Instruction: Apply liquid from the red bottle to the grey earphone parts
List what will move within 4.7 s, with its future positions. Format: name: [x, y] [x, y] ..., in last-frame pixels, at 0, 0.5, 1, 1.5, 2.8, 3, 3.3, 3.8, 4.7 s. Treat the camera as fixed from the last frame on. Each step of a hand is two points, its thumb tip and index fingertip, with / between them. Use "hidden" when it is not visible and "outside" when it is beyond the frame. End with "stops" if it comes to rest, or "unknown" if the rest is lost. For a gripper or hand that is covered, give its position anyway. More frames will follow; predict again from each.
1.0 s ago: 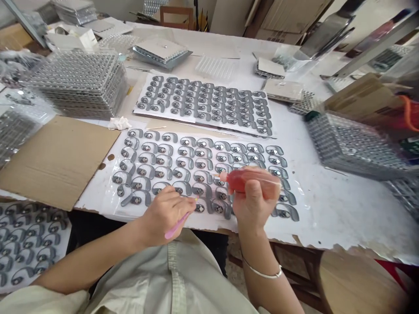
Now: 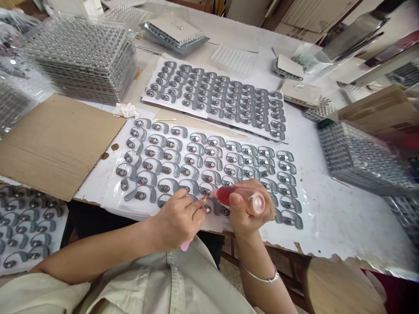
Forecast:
red squeeze bottle: [238, 199] [240, 200] [242, 200] [244, 202] [245, 208] [245, 208] [246, 210] [246, 209] [241, 210]
thin pink applicator stick: [194, 226] [194, 226] [194, 226] [194, 226] [191, 223] [190, 221] [192, 202] [190, 190] [190, 187]
left hand: [204, 211]/[203, 213] [203, 212]/[203, 214] [203, 211]/[203, 214] [201, 213]/[202, 214] [198, 207]/[203, 211] [198, 204]/[202, 209] [198, 200]/[202, 204] [198, 193]/[201, 198] [198, 192]/[201, 197]
right hand: [230, 192]/[235, 193] [231, 192]/[237, 193] [233, 191]/[238, 193] [236, 195]/[243, 196] [235, 201]/[243, 199] [234, 202]/[243, 199] [235, 204]/[244, 202] [235, 201]/[243, 200] [232, 203]/[239, 201]

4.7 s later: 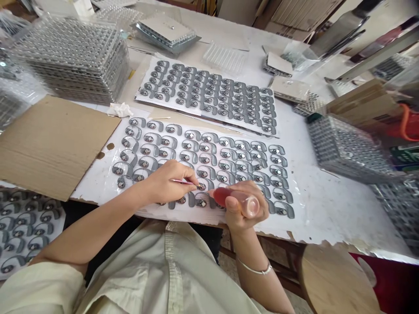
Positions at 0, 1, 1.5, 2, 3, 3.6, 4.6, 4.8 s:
red squeeze bottle: [234, 201] [277, 206] [297, 208] [277, 208] [234, 209] [235, 209] [238, 211] [245, 216]
thin pink applicator stick: [185, 182] [172, 191] [141, 188] [178, 237] [187, 242] stops
left hand: [193, 186]/[196, 191] [186, 187]/[190, 189] [157, 178]/[157, 173] [189, 215]/[195, 218] [196, 221]/[200, 223] [196, 221]/[201, 224] stops

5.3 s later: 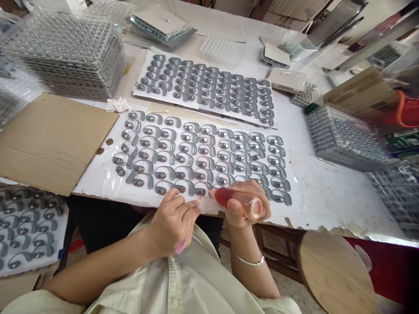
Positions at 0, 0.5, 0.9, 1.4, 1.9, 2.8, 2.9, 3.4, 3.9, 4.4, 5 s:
red squeeze bottle: [236, 201] [239, 205] [240, 205] [254, 216] [243, 215] [240, 215] [240, 215] [237, 215] [235, 218] [296, 196] [287, 198]
thin pink applicator stick: [187, 229] [187, 228] [186, 227] [184, 221] [181, 218] [179, 206] [179, 205] [178, 197] [178, 196] [194, 223] [193, 232]
left hand: [192, 212]/[202, 212] [193, 209]/[202, 212] [193, 207]/[200, 212] [195, 206]/[200, 210] [193, 205]/[200, 209] [194, 200]/[197, 203] [193, 199]/[195, 202] [191, 195]/[194, 199] [190, 195]/[194, 198] [208, 208]/[215, 213] [203, 213]/[213, 216]
right hand: [227, 198]/[235, 191] [229, 202]/[238, 195] [229, 201]/[235, 197] [247, 219]/[253, 207] [236, 214]/[247, 206] [231, 214]/[242, 205] [231, 214]/[241, 205] [228, 216]/[240, 204] [223, 220]/[240, 208] [321, 196]/[294, 184] [303, 198]/[281, 186]

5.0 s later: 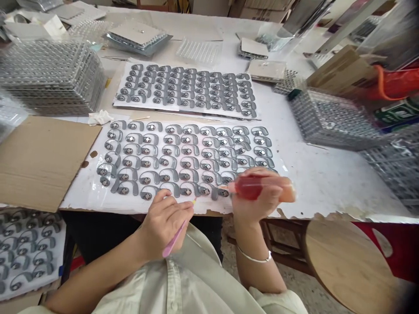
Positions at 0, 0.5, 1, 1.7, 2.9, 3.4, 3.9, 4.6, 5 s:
red squeeze bottle: [261, 188] [290, 204] [278, 217] [271, 217] [272, 213] [249, 207] [278, 194] [232, 190] [230, 191]
thin pink applicator stick: [176, 234] [182, 226] [184, 231] [185, 230] [188, 236] [183, 246] [195, 236] [203, 241] [202, 240]
grey ear-hook earphone part: [208, 189] [208, 189] [208, 189] [208, 189] [214, 199] [211, 193] [207, 192] stops
left hand: [186, 213]/[195, 215] [189, 206]/[197, 207] [193, 211]/[202, 212] [194, 210]/[203, 211] [196, 215]/[204, 217] [193, 224]/[200, 226] [201, 214]/[207, 215] [208, 222]/[209, 215] [209, 222]/[210, 215]
right hand: [273, 186]/[255, 177] [332, 192]/[278, 193] [309, 204]/[270, 207] [305, 206]/[269, 206] [293, 198]/[260, 204] [264, 191]/[239, 199] [314, 192]/[268, 183] [225, 190]/[221, 183] [221, 190]/[219, 185]

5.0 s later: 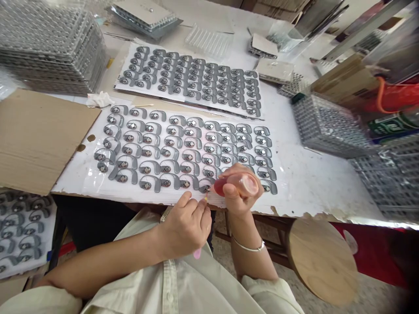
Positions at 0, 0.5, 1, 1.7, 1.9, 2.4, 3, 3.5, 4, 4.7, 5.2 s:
red squeeze bottle: [234, 185] [235, 183] [237, 184] [239, 185] [240, 186] [247, 191] [242, 193] [243, 196] [244, 198] stops
thin pink applicator stick: [201, 231] [200, 231] [200, 231] [200, 231] [200, 230] [199, 229] [199, 230] [198, 230] [195, 228] [188, 219] [184, 209]
left hand: [209, 214]/[209, 208] [208, 214]/[209, 208] [206, 212]/[209, 208] [206, 212]/[209, 207] [207, 211]/[209, 207] [205, 210]/[208, 208] [204, 210]/[208, 208] [204, 209]/[208, 209] [201, 206]/[207, 209] [199, 202]/[204, 207] [198, 199]/[202, 204]
right hand: [226, 184]/[223, 179] [225, 183]/[223, 180] [228, 182]/[224, 178] [229, 181]/[228, 178] [229, 183]/[229, 178] [240, 191]/[240, 182] [231, 189]/[234, 182] [229, 191]/[235, 185] [231, 193]/[236, 188] [230, 195]/[236, 189] [229, 195]/[232, 192]

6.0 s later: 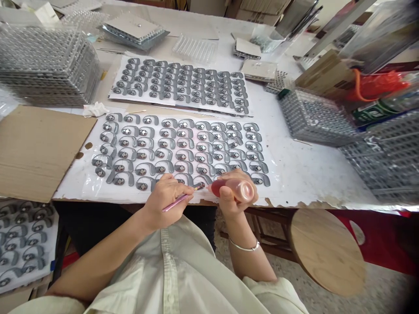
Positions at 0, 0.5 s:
red squeeze bottle: [232, 189] [269, 164]
right hand: [220, 186]/[222, 184] [298, 157]/[270, 155]

